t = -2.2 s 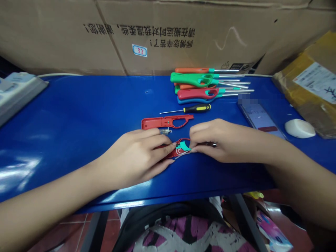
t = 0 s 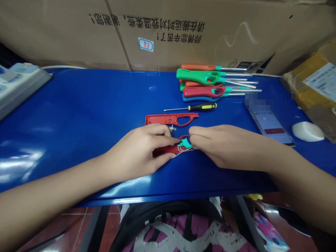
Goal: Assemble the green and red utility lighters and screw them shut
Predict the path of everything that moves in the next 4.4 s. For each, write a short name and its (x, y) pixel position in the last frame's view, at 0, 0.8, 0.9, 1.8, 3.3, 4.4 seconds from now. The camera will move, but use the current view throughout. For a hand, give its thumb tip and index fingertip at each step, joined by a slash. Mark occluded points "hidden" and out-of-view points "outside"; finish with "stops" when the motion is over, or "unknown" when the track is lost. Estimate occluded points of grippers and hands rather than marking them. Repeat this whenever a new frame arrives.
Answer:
left hand: (173, 153)/(181, 146) (172, 153)/(181, 145) (172, 153)/(181, 146) (174, 153)/(187, 141) (172, 150)/(184, 137) (172, 153)/(186, 140)

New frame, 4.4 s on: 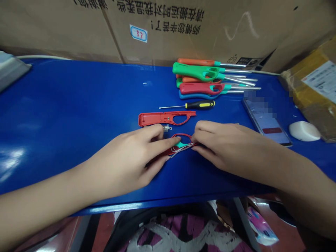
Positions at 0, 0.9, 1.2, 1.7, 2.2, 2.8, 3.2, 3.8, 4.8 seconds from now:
red lighter body with teal trigger: (180, 144) (180, 146) (180, 147) (178, 145) (178, 141) (178, 140) (177, 139) (178, 139) (180, 136)
left hand: (167, 155)/(182, 141) (166, 155)/(182, 143) (166, 156)/(181, 145) (169, 155)/(178, 143) (170, 151)/(171, 141) (169, 148)/(168, 142) (168, 149)/(166, 143) (168, 149)/(166, 141) (170, 156)/(177, 146)
right hand: (198, 145)/(200, 149) (195, 149)/(198, 151) (197, 151)/(198, 153) (186, 144)/(190, 150) (189, 144)/(192, 146) (194, 150)/(193, 155) (188, 143)/(190, 146) (192, 140)/(189, 144) (200, 136)/(194, 140)

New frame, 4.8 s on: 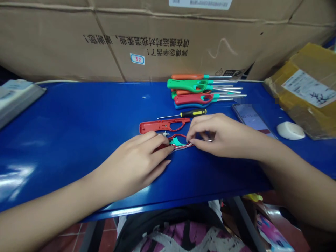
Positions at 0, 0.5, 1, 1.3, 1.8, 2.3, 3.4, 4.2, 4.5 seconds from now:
red lighter body with teal trigger: (177, 142) (176, 143) (176, 143) (176, 143) (175, 143) (175, 143) (171, 146) (174, 146) (174, 147)
small clear fuel tank: (163, 134) (163, 134) (163, 134) (163, 134) (163, 134) (163, 134) (155, 139) (162, 136) (161, 140)
left hand: (169, 160)/(175, 151) (170, 161)/(177, 151) (170, 161)/(178, 151) (169, 161)/(178, 151) (169, 160)/(179, 152) (169, 160)/(177, 152) (157, 141)/(160, 138) (163, 135)/(154, 153) (165, 136)/(158, 157)
right hand: (195, 141)/(189, 145) (193, 148)/(186, 153) (186, 146)/(185, 148) (185, 144)/(184, 147) (186, 143)/(184, 147) (187, 144)/(185, 148) (184, 152)/(179, 152) (183, 151)/(183, 151) (181, 147)/(183, 148)

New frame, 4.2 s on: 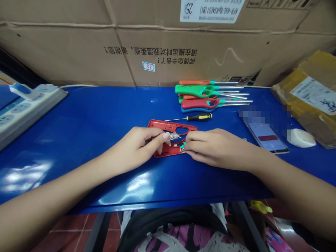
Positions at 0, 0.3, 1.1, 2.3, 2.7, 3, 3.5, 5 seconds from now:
small clear fuel tank: (170, 137) (169, 141) (170, 147) (172, 150) (172, 153) (173, 153) (172, 151) (171, 146)
left hand: (171, 136)/(162, 152) (173, 137)/(166, 156) (172, 142)/(162, 161) (176, 146)/(168, 162) (176, 150)/(175, 162) (177, 149)/(174, 162) (176, 147)/(168, 163) (175, 141)/(172, 159)
right hand: (189, 152)/(189, 153) (187, 149)/(189, 150) (185, 152)/(185, 155) (185, 153)/(187, 159) (185, 155)/(186, 160) (185, 154)/(187, 160) (187, 153)/(182, 154) (188, 148)/(185, 149)

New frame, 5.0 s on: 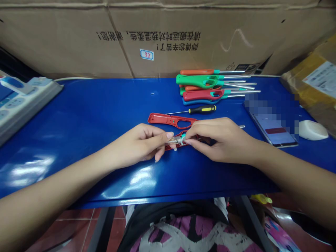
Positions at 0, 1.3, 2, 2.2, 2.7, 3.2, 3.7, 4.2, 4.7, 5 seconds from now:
left hand: (177, 135)/(173, 154) (176, 139)/(171, 153) (176, 139)/(176, 150) (173, 140)/(173, 147) (167, 141)/(170, 143) (169, 148)/(171, 147) (172, 144)/(176, 146) (172, 144)/(177, 140) (175, 150)/(181, 144) (175, 150)/(181, 145)
right hand: (190, 142)/(187, 143) (187, 142)/(185, 143) (187, 140)/(187, 145) (186, 139)/(186, 143) (191, 135)/(187, 137) (189, 138)/(184, 133) (184, 140)/(183, 134) (187, 130)/(187, 131) (200, 140)/(206, 135) (201, 140)/(204, 139)

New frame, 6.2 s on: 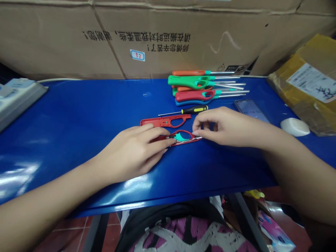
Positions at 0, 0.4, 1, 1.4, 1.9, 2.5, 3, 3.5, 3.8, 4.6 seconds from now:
red lighter cover half: (165, 122) (165, 122) (165, 122) (165, 122) (163, 122) (167, 121) (169, 136) (167, 139) stops
red lighter body with teal trigger: (180, 139) (180, 138) (180, 138) (178, 138) (175, 139) (175, 139) (174, 143) stops
small clear fuel tank: (168, 139) (169, 139) (167, 142) (161, 140) (157, 141) (157, 141) hidden hidden hidden hidden
left hand: (165, 150)/(177, 143) (165, 151)/(178, 144) (165, 147)/(173, 140) (163, 143)/(170, 135) (156, 131)/(158, 124) (157, 129)/(163, 115) (159, 144)/(162, 134) (157, 147)/(160, 138) (157, 146)/(160, 138) (154, 147)/(159, 140)
right hand: (198, 133)/(196, 137) (197, 137)/(195, 138) (200, 133)/(203, 134) (195, 138)/(200, 138) (189, 129)/(183, 126) (185, 118)/(189, 119) (181, 143)/(177, 130) (180, 145)/(173, 133) (180, 145)/(174, 135) (180, 146)/(175, 137)

